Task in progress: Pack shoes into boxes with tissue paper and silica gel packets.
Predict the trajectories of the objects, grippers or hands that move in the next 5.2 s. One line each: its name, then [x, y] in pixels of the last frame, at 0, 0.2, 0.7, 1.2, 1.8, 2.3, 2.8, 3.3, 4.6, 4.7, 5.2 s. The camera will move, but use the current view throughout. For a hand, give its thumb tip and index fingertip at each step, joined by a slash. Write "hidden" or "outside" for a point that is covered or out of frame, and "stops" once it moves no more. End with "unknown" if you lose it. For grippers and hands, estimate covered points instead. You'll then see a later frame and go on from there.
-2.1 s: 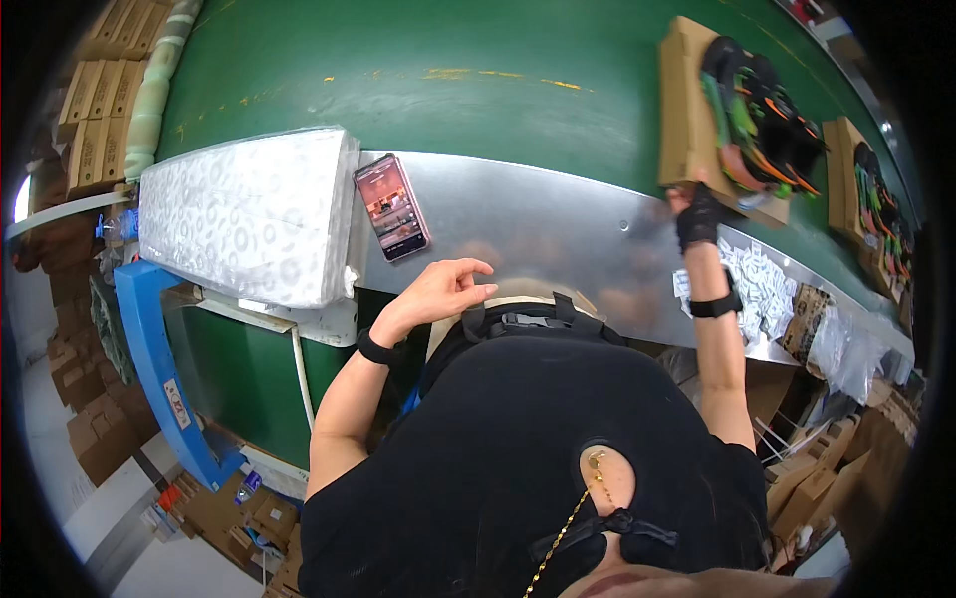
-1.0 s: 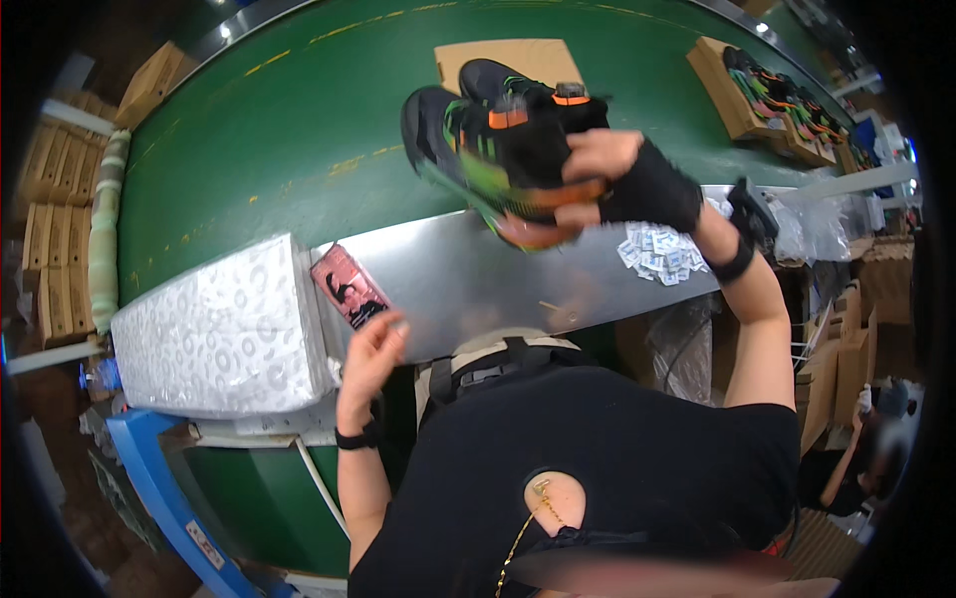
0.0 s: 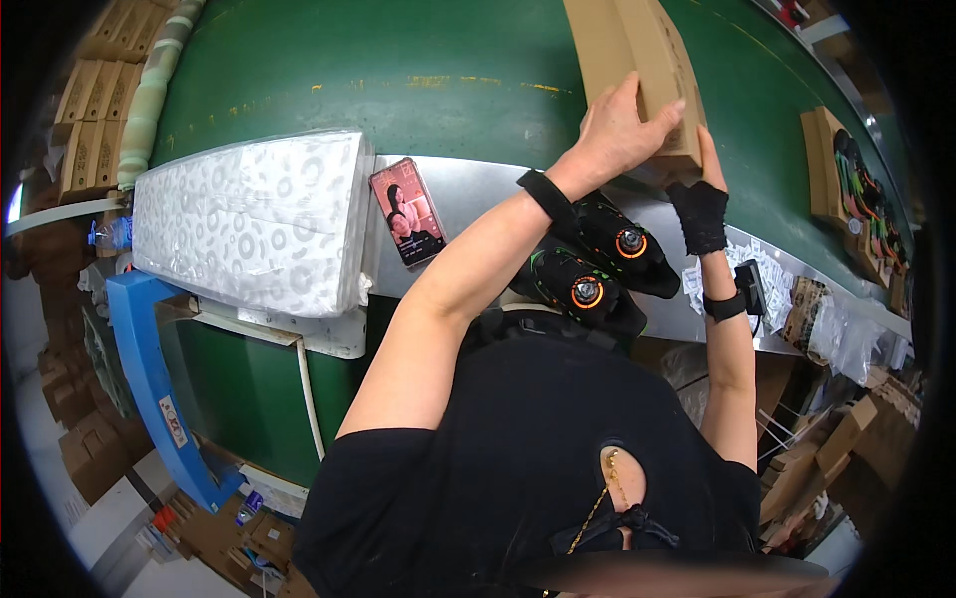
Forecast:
brown cardboard shoebox: [635, 78] [633, 84] [637, 88] [633, 100] [633, 100] [637, 101] [666, 90] stops
black, green and orange sneaker: [575, 287] [575, 287] [575, 287] [575, 287] [575, 287] [575, 287] [575, 287] [575, 287] [615, 92] [609, 80] hidden
black, green and orange sneaker: [620, 244] [620, 244] [620, 244] [620, 244] [620, 244] [620, 244] [620, 244] [620, 244] [620, 244] [620, 244] [600, 219]
small white silica gel packet: hidden hidden hidden hidden [667, 144] [552, 147] [552, 147] hidden hidden hidden hidden
patterned white tissue paper sheet: hidden hidden hidden hidden [249, 221] [231, 230] [378, 74] [615, 117] [625, 82] [639, 74] [650, 89]
left hand: [675, 118]/[638, 86] [638, 99]/[600, 68] [528, 108]/[518, 84] [510, 140]/[505, 126] [317, 242]/[276, 235] [163, 259]/[172, 262] outside [524, 110]/[506, 70] [438, 58]/[428, 58] [456, 44]/[448, 44] [577, 102]/[574, 91]
right hand: [676, 174]/[701, 128] [679, 167]/[707, 125] [743, 157]/[755, 141] [678, 272]/[689, 258] [671, 152]/[683, 128] [583, 172]/[565, 151] [566, 58]/[571, 30] [814, 170]/[818, 182] [656, 141]/[642, 154] [621, 109]/[623, 127] [630, 197]/[639, 198]

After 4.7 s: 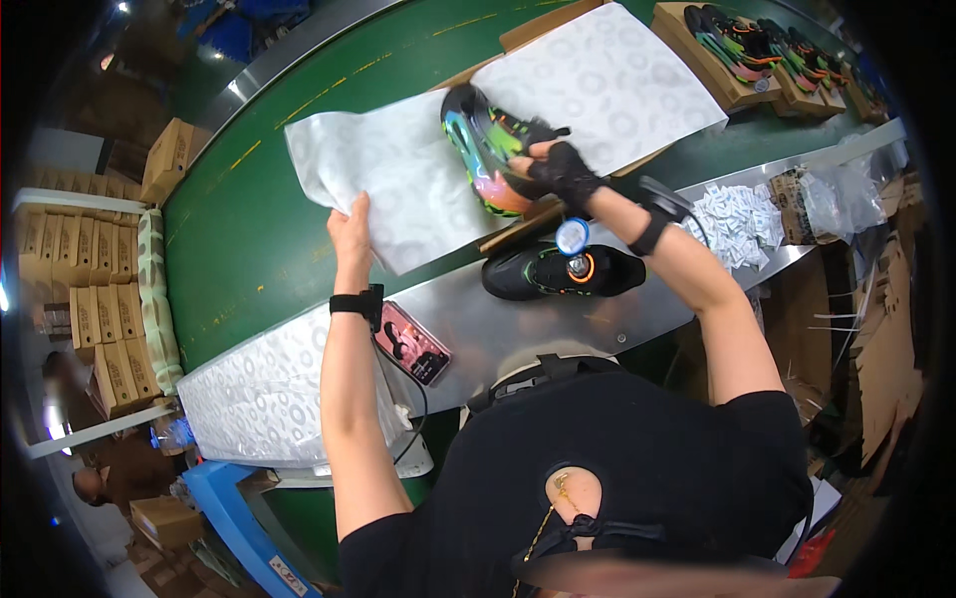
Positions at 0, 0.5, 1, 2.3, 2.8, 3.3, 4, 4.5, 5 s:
brown cardboard shoebox: [523, 135] [523, 135] [523, 135] [495, 138] [442, 167] [430, 178] [325, 506] [356, 564] hidden
black, green and orange sneaker: [562, 272] [550, 274] [552, 275] [473, 154] hidden hidden hidden hidden hidden
left hand: [367, 193]/[363, 193] [484, 181]/[479, 170] [540, 287]/[523, 225] [454, 156]/[464, 173] [403, 217]/[419, 232] [377, 228]/[404, 221] [312, 488]/[320, 469] [539, 330]/[527, 305] [522, 295]/[525, 299]
right hand: [514, 169]/[527, 180] [557, 242]/[568, 236] [602, 308]/[598, 282] [556, 202]/[562, 190] [548, 201]/[514, 186] [550, 178]/[506, 158] [648, 260]/[647, 241] [646, 258]/[643, 253] [596, 331]/[587, 316]

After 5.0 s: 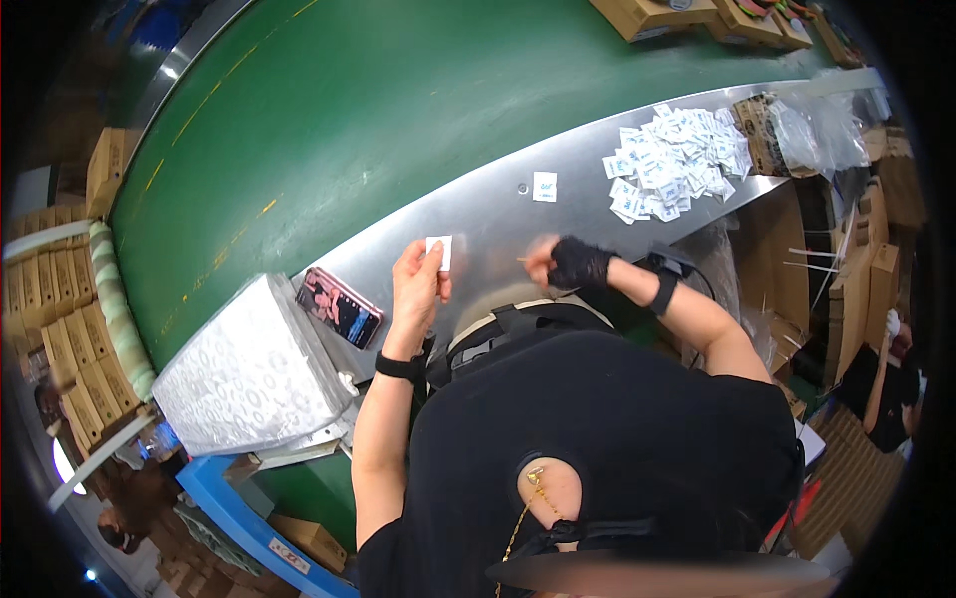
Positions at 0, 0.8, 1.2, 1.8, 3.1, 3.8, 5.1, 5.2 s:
brown cardboard shoebox: [651, 18] outside [575, 7] [481, 55] [456, 43] [366, 137] stops
black, green and orange sneaker: outside outside outside [454, 26] [465, 280] stops
black, green and orange sneaker: outside outside outside outside [447, 222] stops
small white silica gel packet: [438, 253] [426, 244] [426, 249] [409, 286] [369, 180] [312, 244] stops
small white silica gel packet: [545, 187] [545, 187] [545, 187] [545, 187] [545, 187] [588, 185] hidden hidden
small thin tan stick: [526, 259] [330, 65] [330, 65] [330, 65] [330, 65] hidden hidden hidden
patterned white tissue paper sheet: hidden hidden hidden hidden hidden hidden [204, 331] [239, 279]
left hand: [443, 245]/[448, 249] [425, 244]/[430, 252] [429, 248]/[435, 254] [413, 274]/[420, 281] [407, 167]/[415, 170] [342, 206]/[336, 198] [143, 390]/[144, 368] [131, 322]/[141, 295]
right hand: [536, 275]/[526, 258] [619, 30]/[628, 36] [568, 43]/[577, 52] [500, 61]/[506, 24] [490, 120]/[467, 82] [583, 177]/[582, 158] [448, 227]/[420, 183] [363, 334]/[296, 259]

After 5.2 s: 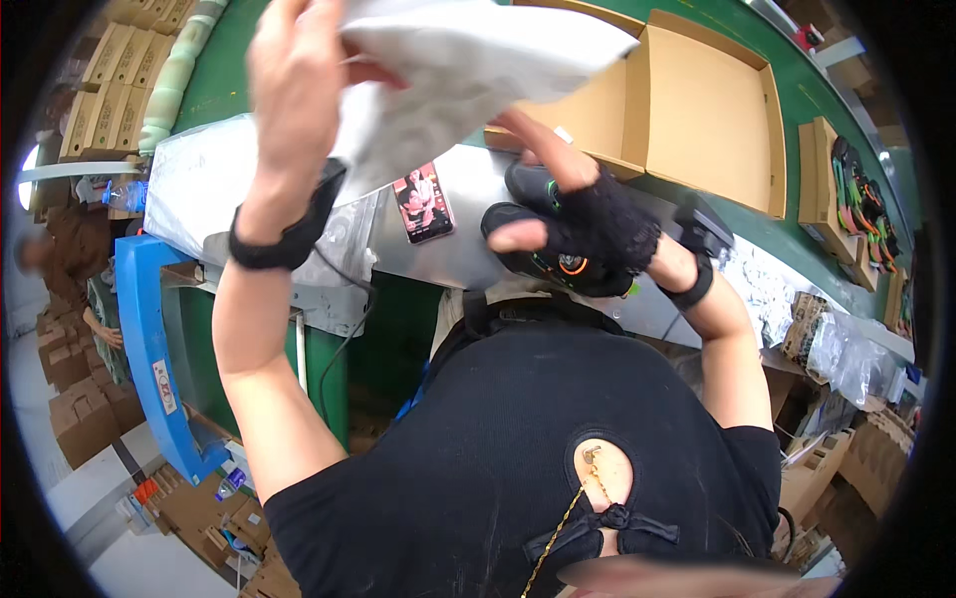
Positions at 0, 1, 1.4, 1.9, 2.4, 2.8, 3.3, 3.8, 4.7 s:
black, green and orange sneaker: [550, 254] [550, 254] [550, 254] [550, 254] [550, 254] [550, 254] [543, 233] [549, 74] hidden
black, green and orange sneaker: [538, 187] [538, 187] [538, 187] [538, 187] [538, 187] [538, 187] [538, 187] [538, 187] [614, 176]
patterned white tissue paper sheet: [463, 75] [536, 46] [566, 46] [512, 26] [619, 90] [639, 91] [668, 103] [680, 63] [625, 70]
patterned white tissue paper sheet: hidden hidden [501, 20] [381, 53] [247, 159] [340, 48] stops
left hand: outside outside outside [639, 53]/[642, 26] [275, 113]/[269, 105] [426, 59]/[409, 85] [471, 85]/[473, 89] [504, 28]/[505, 31] [565, 216]/[582, 146]
right hand: [513, 220]/[516, 112] [609, 32]/[609, 14] [610, 35]/[614, 46] [674, 31]/[683, 39] [829, 175]/[819, 184] [781, 229]/[781, 222] [583, 282]/[597, 277] [546, 94]/[560, 106] [614, 222]/[623, 211]

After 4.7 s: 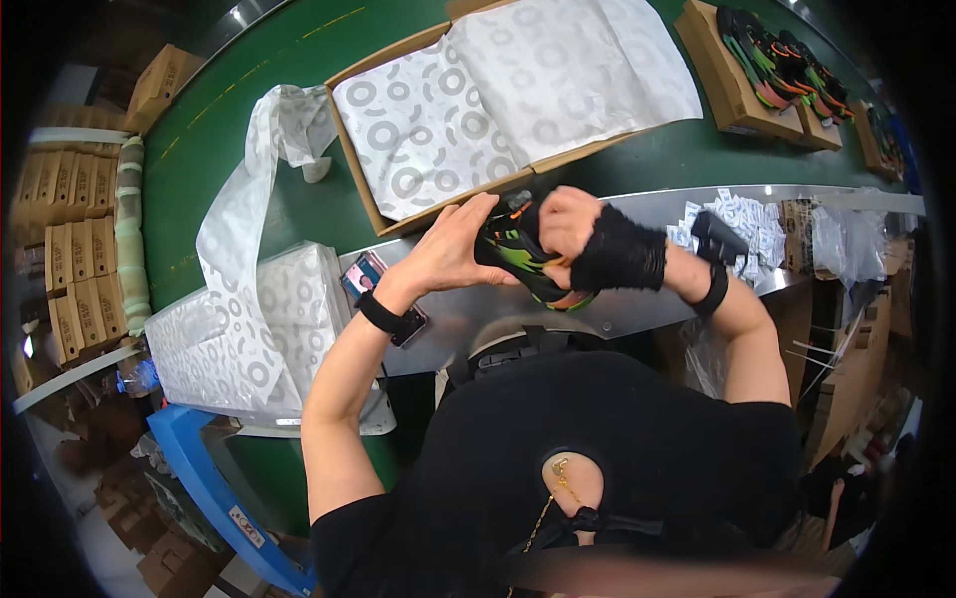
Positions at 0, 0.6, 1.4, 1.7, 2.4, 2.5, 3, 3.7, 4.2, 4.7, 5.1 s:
brown cardboard shoebox: [485, 127] [485, 127] [498, 115] [490, 116] [284, 326] [209, 373] [278, 553] [278, 553] hidden hidden hidden
black, green and orange sneaker: [530, 251] [418, 119] hidden hidden hidden hidden hidden hidden hidden hidden hidden
small white silica gel packet: [645, 256] [645, 256] [645, 256] [645, 256] [645, 256] [645, 256] [636, 255] [623, 253] hidden hidden hidden
patterned white tissue paper sheet: [242, 232] [242, 232] [242, 232] [242, 232] [242, 232] [242, 232] [225, 281] [325, 191] [382, 177] [434, 180] [310, 104]
brown cardboard shoebox: [726, 82] [726, 82] [726, 82] [726, 82] [726, 82] [726, 82] [726, 82] [726, 82] [726, 82] [726, 82] [696, 81]
left hand: [513, 280]/[502, 201] [423, 133]/[427, 126] [404, 152]/[423, 158] [444, 151]/[447, 162] [246, 387]/[249, 361] [236, 461]/[228, 428] [271, 352]/[242, 366] [440, 248]/[437, 236] [533, 295]/[532, 278] [488, 261]/[490, 241] [361, 158]/[362, 155]
right hand: [560, 266]/[563, 253] [578, 179]/[573, 176] [606, 179]/[581, 147] [612, 185]/[573, 145] [626, 220]/[617, 179] [626, 225]/[617, 190] [650, 236]/[649, 219] [632, 253]/[620, 233] [561, 275]/[549, 260] [645, 178]/[631, 169] [686, 103]/[684, 118]

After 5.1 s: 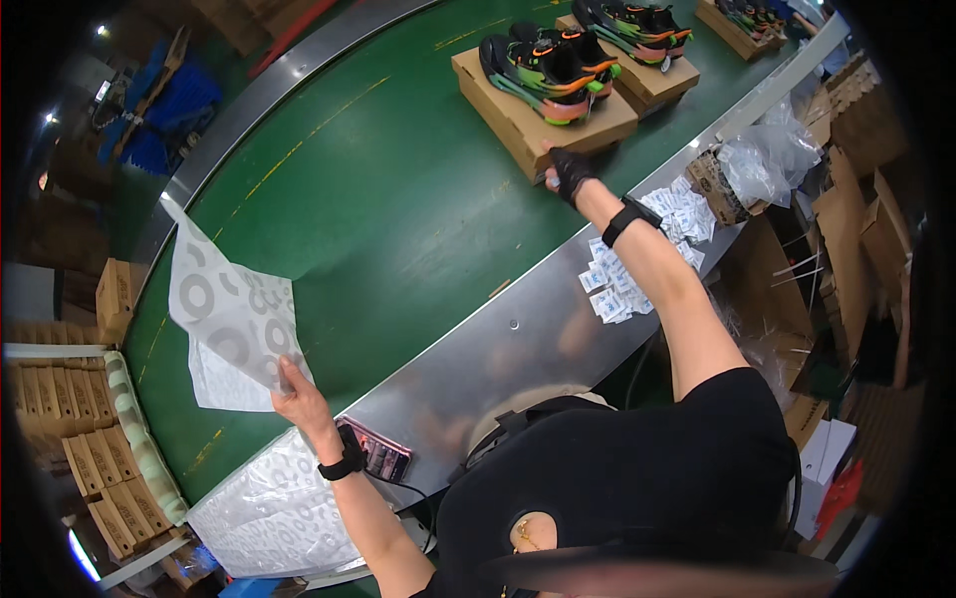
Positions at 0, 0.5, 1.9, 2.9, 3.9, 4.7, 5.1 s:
patterned white tissue paper sheet: [236, 321] [243, 324] [290, 285] [338, 310] [342, 273] [435, 209] [458, 195]
brown cardboard shoebox: [538, 117] [483, 212] [465, 190] [434, 192] [401, 151] stops
pair of black, green and orange sneakers: [547, 72] [485, 157] [483, 388] [483, 388] [483, 388] [483, 388] [464, 383]
left hand: [288, 362]/[289, 356] [305, 374]/[303, 365] [344, 334]/[342, 326] [429, 264]/[405, 260] [432, 278]/[399, 272] [343, 315]/[347, 334] [359, 313]/[369, 315]
right hand: [540, 143]/[547, 157] [513, 188]/[519, 171] [476, 282]/[457, 250] [489, 251]/[492, 208] [456, 209]/[436, 198] [472, 269]/[462, 260] [553, 374]/[543, 365]

